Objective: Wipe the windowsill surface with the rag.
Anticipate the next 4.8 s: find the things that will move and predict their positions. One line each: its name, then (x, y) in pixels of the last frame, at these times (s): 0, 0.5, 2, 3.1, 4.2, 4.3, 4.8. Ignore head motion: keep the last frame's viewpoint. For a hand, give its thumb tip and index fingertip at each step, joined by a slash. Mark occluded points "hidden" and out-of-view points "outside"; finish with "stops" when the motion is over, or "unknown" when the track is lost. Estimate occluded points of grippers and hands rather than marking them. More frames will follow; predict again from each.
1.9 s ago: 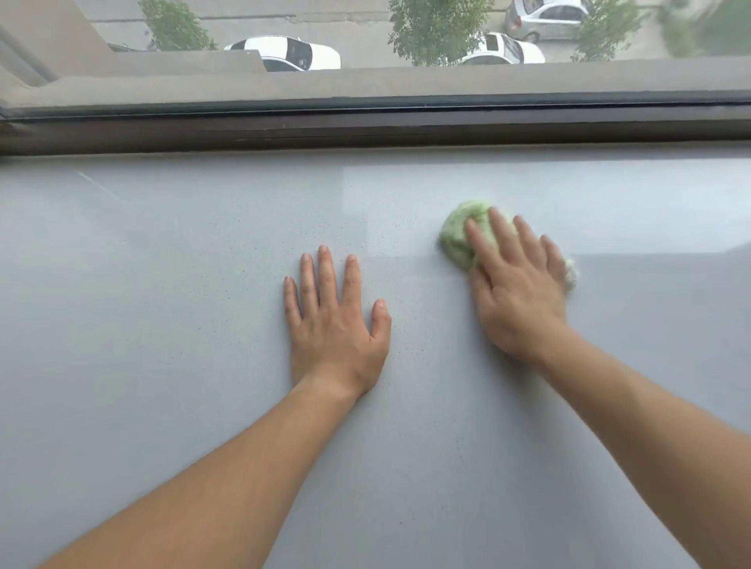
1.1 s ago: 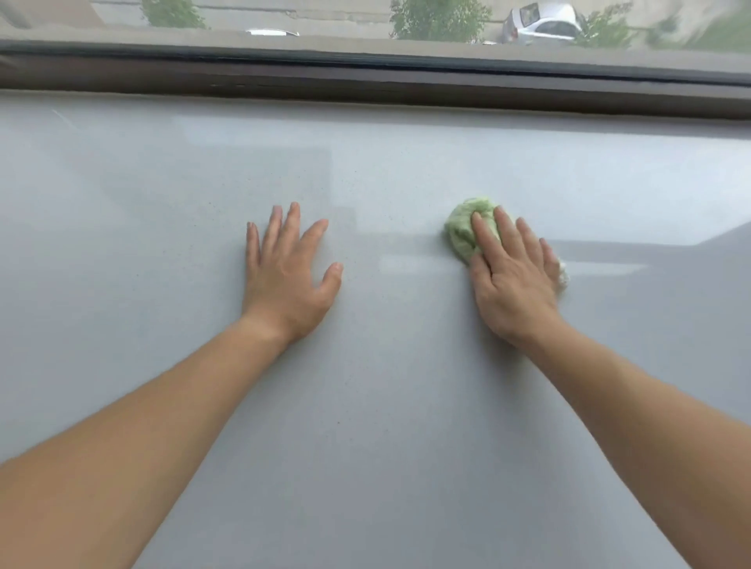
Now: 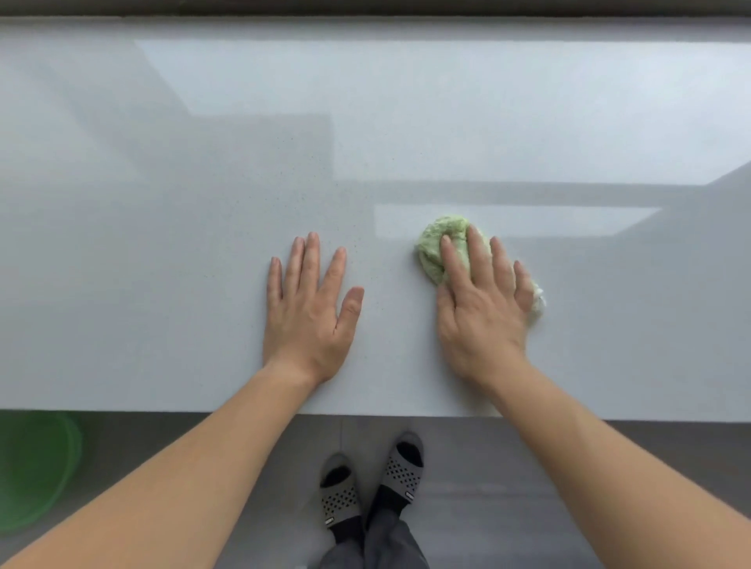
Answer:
light green rag: (460, 255) (476, 313) (553, 159) (449, 66) (571, 49) (556, 67) (550, 128)
left hand: (355, 286)/(335, 246) (352, 291)/(337, 247) (439, 253)/(418, 215) (439, 142)/(417, 113) stops
right hand: (446, 289)/(447, 243) (464, 343)/(465, 296) (530, 186)/(537, 144) (445, 92)/(435, 63) (562, 70)/(564, 38) (541, 90)/(546, 53) (539, 158)/(537, 118)

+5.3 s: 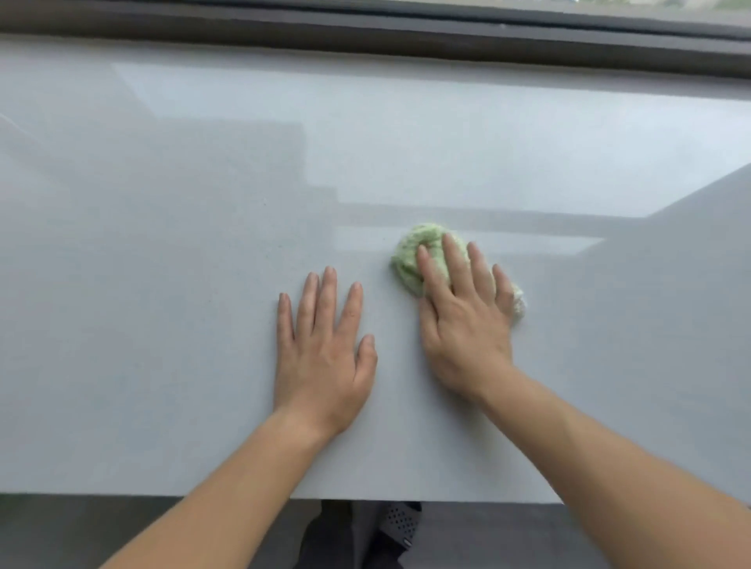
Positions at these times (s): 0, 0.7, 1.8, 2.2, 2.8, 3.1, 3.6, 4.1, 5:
light green rag: (437, 260) (439, 397) (632, 321) (579, 295) (582, 148) (536, 137) (529, 89) (591, 113) (627, 267)
left hand: (366, 339)/(351, 287) (367, 337)/(358, 286) (463, 319)/(436, 268) (466, 318)/(437, 272) (485, 211)/(458, 169) (479, 174)/(452, 143) (482, 173)/(454, 135) (483, 173)/(454, 135) (573, 319)/(537, 271)
right hand: (430, 302)/(427, 251) (435, 435)/(420, 384) (621, 353)/(616, 304) (581, 328)/(558, 285) (572, 173)/(570, 134) (538, 160)/(520, 129) (529, 110)/(515, 78) (591, 135)/(579, 103) (634, 303)/(611, 262)

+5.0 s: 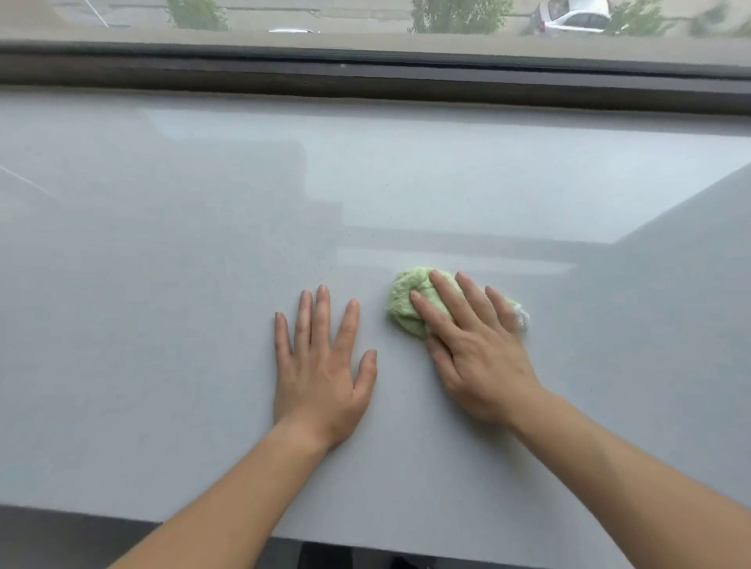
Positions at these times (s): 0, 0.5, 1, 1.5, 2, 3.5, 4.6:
light green rag: (432, 302) (429, 388) (431, 458) (453, 492) (532, 479) (569, 205) (591, 164)
left hand: (368, 353)/(349, 302) (368, 352)/(349, 300) (376, 426)/(366, 367) (383, 436)/(365, 370) (451, 400)/(437, 344) (480, 215)/(464, 178) (489, 216)/(467, 176)
right hand: (434, 339)/(419, 296) (430, 436)/(413, 381) (428, 507)/(416, 445) (448, 543)/(439, 477) (535, 531)/(519, 463) (567, 237)/(553, 197) (594, 184)/(582, 154)

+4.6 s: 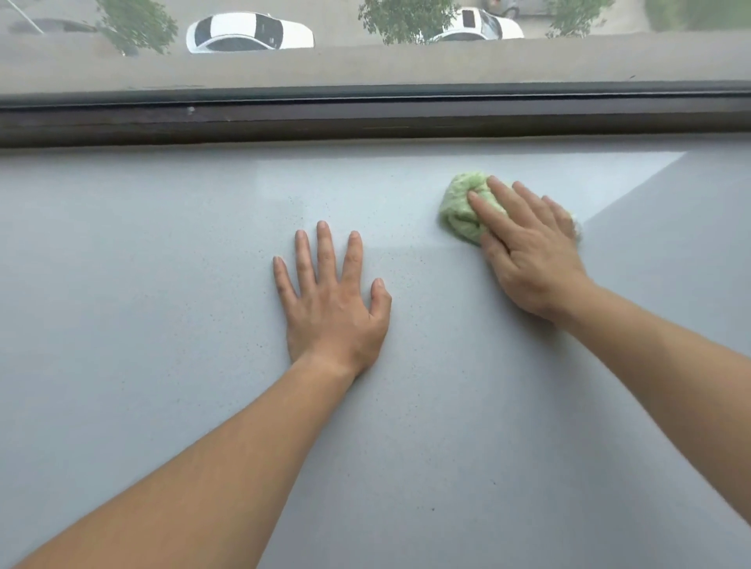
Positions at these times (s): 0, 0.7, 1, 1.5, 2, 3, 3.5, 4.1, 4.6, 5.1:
light green rag: (483, 209) (558, 260) (606, 319) (653, 407) (676, 519) (690, 388) (675, 235) (675, 154) (733, 163) outside
left hand: (373, 280)/(348, 232) (385, 281)/(360, 237) (432, 350)/(410, 305) (488, 470)/(470, 404) (498, 491)/(467, 416) (545, 413)/(521, 364) (558, 308)/(535, 256) (559, 309)/(531, 257) (558, 307)/(532, 254) (570, 313)/(533, 257)
right hand: (486, 233)/(475, 196) (544, 291)/(544, 244) (607, 353)/(590, 302) (652, 451)/(631, 392) outside/(651, 501) (693, 429)/(671, 373) (665, 263)/(657, 219) (667, 178)/(661, 140) (717, 184)/(719, 148) (742, 266)/(750, 218)

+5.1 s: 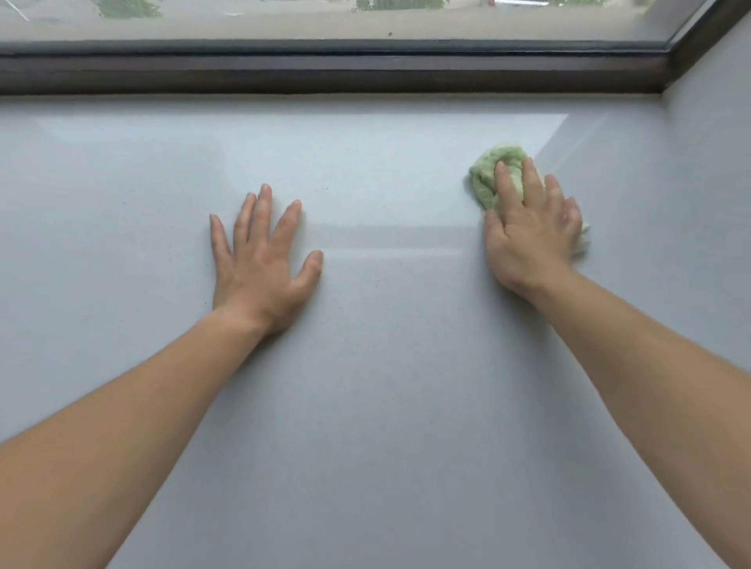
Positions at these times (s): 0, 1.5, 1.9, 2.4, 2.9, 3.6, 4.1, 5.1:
light green rag: (512, 184) (570, 445) (636, 417) (634, 277) (607, 172) (524, 124) (651, 118) (648, 153)
left hand: (314, 252)/(292, 203) (408, 402)/(386, 344) (431, 391)/(416, 343) (484, 327)/(464, 279) (486, 309)/(462, 272) (506, 251)/(480, 205) stops
right hand: (491, 213)/(502, 169) (558, 489)/(561, 422) (627, 459)/(624, 394) (613, 307)/(624, 259) (589, 197)/(596, 153) (527, 147)/(512, 111) (633, 143)/(656, 102) (628, 177)/(638, 136)

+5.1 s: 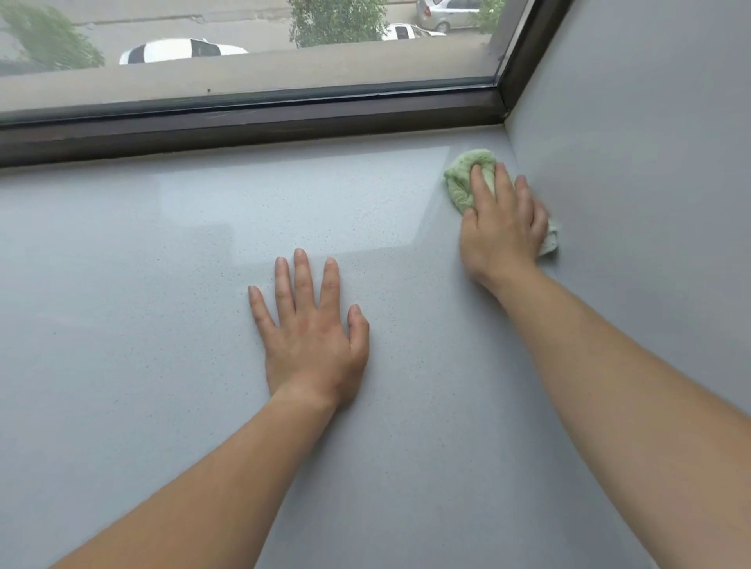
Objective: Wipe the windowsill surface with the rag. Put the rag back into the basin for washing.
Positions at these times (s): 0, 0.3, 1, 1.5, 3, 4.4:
light green rag: (487, 189) (522, 317) (543, 480) (563, 493) hidden hidden
left hand: (351, 307)/(325, 258) (353, 306)/(326, 258) (360, 321)/(342, 274) outside/(305, 543) unknown
right hand: (472, 213)/(477, 172) (506, 345)/(514, 296) (541, 523)/(523, 457) (557, 536)/(545, 468) unknown

